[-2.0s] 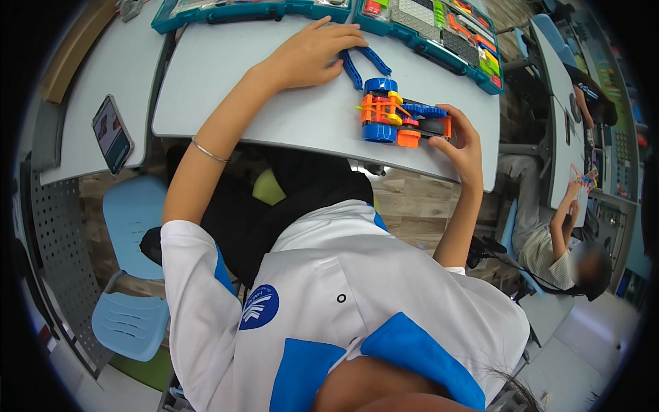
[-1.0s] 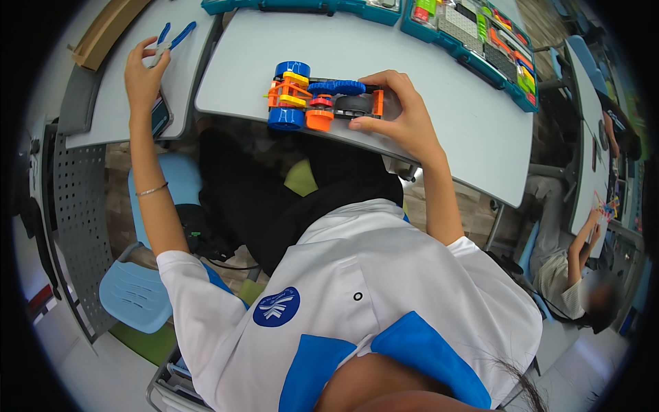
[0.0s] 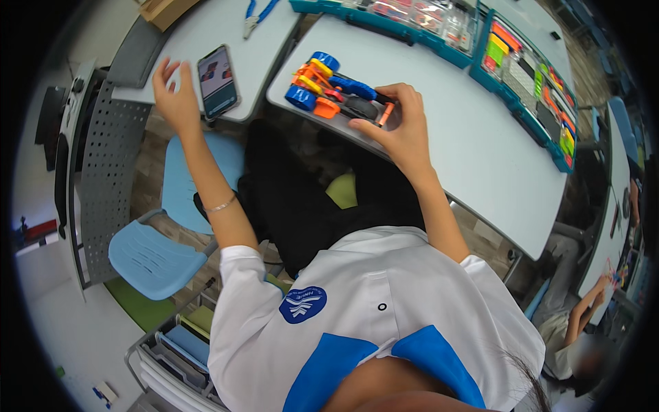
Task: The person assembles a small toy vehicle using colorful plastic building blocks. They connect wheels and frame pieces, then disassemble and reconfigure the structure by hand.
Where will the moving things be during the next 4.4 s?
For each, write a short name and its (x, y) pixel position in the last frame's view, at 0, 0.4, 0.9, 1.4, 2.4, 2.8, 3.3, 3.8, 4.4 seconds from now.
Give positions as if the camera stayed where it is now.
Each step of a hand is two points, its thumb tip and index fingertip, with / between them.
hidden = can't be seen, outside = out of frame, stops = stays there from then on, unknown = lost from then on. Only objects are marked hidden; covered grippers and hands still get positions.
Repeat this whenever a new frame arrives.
orange and blue toy vehicle: (335, 91) (358, 100) (485, 184) (500, 195) (534, 198) (529, 198) (510, 176) (456, 129) (372, 81)
left hand: (185, 61)/(169, 56) (208, 146)/(199, 144) (249, 152)/(239, 148) (276, 159)/(264, 153) (273, 147)/(258, 141) (273, 147)/(258, 138) (274, 146)/(259, 138) (275, 147)/(261, 138) (279, 147)/(265, 139)
right hand: (352, 124)/(379, 96) (366, 132)/(399, 82) (547, 236)/(542, 202) (544, 216)/(525, 206) (565, 211)/(555, 198) (540, 229)/(554, 207) (525, 212)/(539, 189) (482, 173)/(500, 145) (409, 117)/(428, 85)

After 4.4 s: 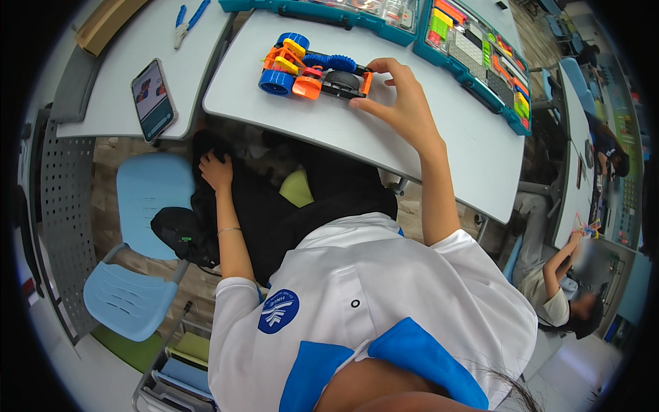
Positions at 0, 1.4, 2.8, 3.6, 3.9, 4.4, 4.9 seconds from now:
orange and blue toy vehicle: (312, 72) (288, 64) (267, 62) (262, 75) (261, 79) (259, 79) (265, 78)
left hand: (226, 155)/(211, 149) (286, 90)/(270, 84) (247, 77)/(260, 93) (245, 101)/(257, 95) (242, 109)/(243, 102) (247, 108)/(249, 103) (253, 113)/(253, 105)
right hand: (354, 104)/(371, 68) (328, 92)/(331, 57) (303, 91)/(314, 53) (300, 99)/(309, 62) (298, 104)/(305, 64) (273, 104)/(283, 51) (278, 105)/(281, 66)

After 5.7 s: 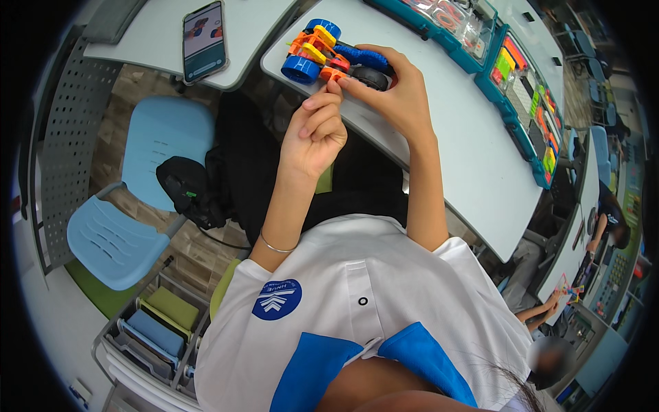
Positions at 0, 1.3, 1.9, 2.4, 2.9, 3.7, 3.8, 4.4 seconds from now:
orange and blue toy vehicle: (335, 58) (335, 58) (343, 63) (342, 62) (383, 76) (519, 182) (517, 180) (436, 117)
left hand: (320, 86)/(327, 80) (331, 79)/(332, 89) (326, 82)/(325, 115) (332, 82)/(342, 108) (345, 108)/(340, 113) (319, 122)/(321, 117) (330, 123)/(332, 117) (402, 128)/(401, 107)
right hand: (343, 84)/(360, 53) (339, 94)/(369, 35) (349, 90)/(377, 35) (347, 88)/(375, 34) (481, 127)/(498, 103) (542, 203)/(537, 188) (539, 201)/(535, 188) (474, 143)/(479, 133)

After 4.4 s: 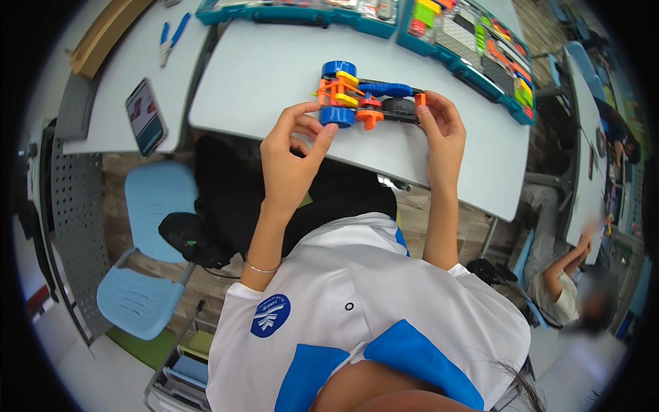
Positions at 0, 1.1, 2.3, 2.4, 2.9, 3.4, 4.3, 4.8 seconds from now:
orange and blue toy vehicle: (368, 98) (279, 87) (381, 120) (381, 120) (503, 170) (419, 122) (351, 99) (348, 98)
left hand: (328, 126)/(318, 106) (263, 108)/(282, 125) (300, 168)/(325, 191) (304, 170)/(326, 193) (300, 162)/(322, 176) (371, 172)/(367, 155) (158, 124)/(141, 122) (299, 137)/(293, 123)
right hand: (421, 107)/(425, 94) (325, 116)/(337, 80) (499, 153)/(477, 124) (518, 168)/(497, 138) (547, 188)/(528, 163) (462, 132)/(458, 121) (377, 127)/(394, 92) (376, 129)/(393, 93)

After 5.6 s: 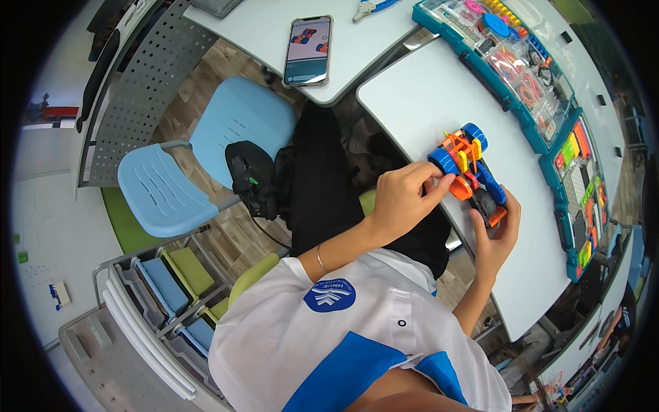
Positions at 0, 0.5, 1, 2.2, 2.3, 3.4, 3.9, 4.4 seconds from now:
orange and blue toy vehicle: (471, 173) (472, 175) (473, 175) (461, 165) (458, 162) (440, 139) (441, 139) (441, 145)
left hand: (449, 179)/(439, 179) (456, 200)/(446, 189) (457, 197)/(448, 194) (437, 175)/(452, 196) (433, 172)/(449, 192) (420, 156)/(429, 176) (427, 161)/(433, 174) (424, 179)/(427, 177)
right hand: (471, 210)/(499, 189) (473, 211)/(500, 190) (473, 211)/(500, 189) (467, 203)/(493, 184) (464, 199)/(490, 180) (451, 178)/(476, 155) (452, 177)/(477, 152) (479, 184)/(496, 162)

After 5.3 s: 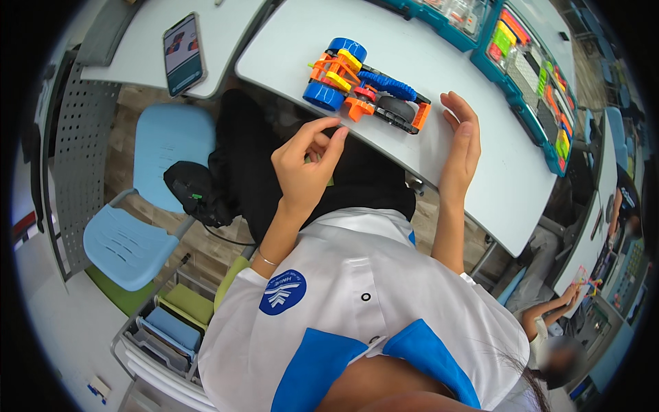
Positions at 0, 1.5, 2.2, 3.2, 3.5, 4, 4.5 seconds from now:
orange and blue toy vehicle: (364, 88) (444, 138) (463, 150) (421, 121) (421, 121) (421, 121) (494, 175)
left hand: (342, 131)/(336, 120) (345, 144)/(348, 136) (348, 146)/(351, 139) (332, 137)/(331, 125) (373, 152)/(371, 117) (390, 153)/(392, 126) (388, 152)/(393, 129)
right hand: (468, 120)/(453, 97) (434, 178)/(453, 175) (471, 186)/(490, 182) (474, 156)/(494, 137) (523, 173)/(524, 158) (540, 192)/(536, 176) (527, 189)/(524, 184)

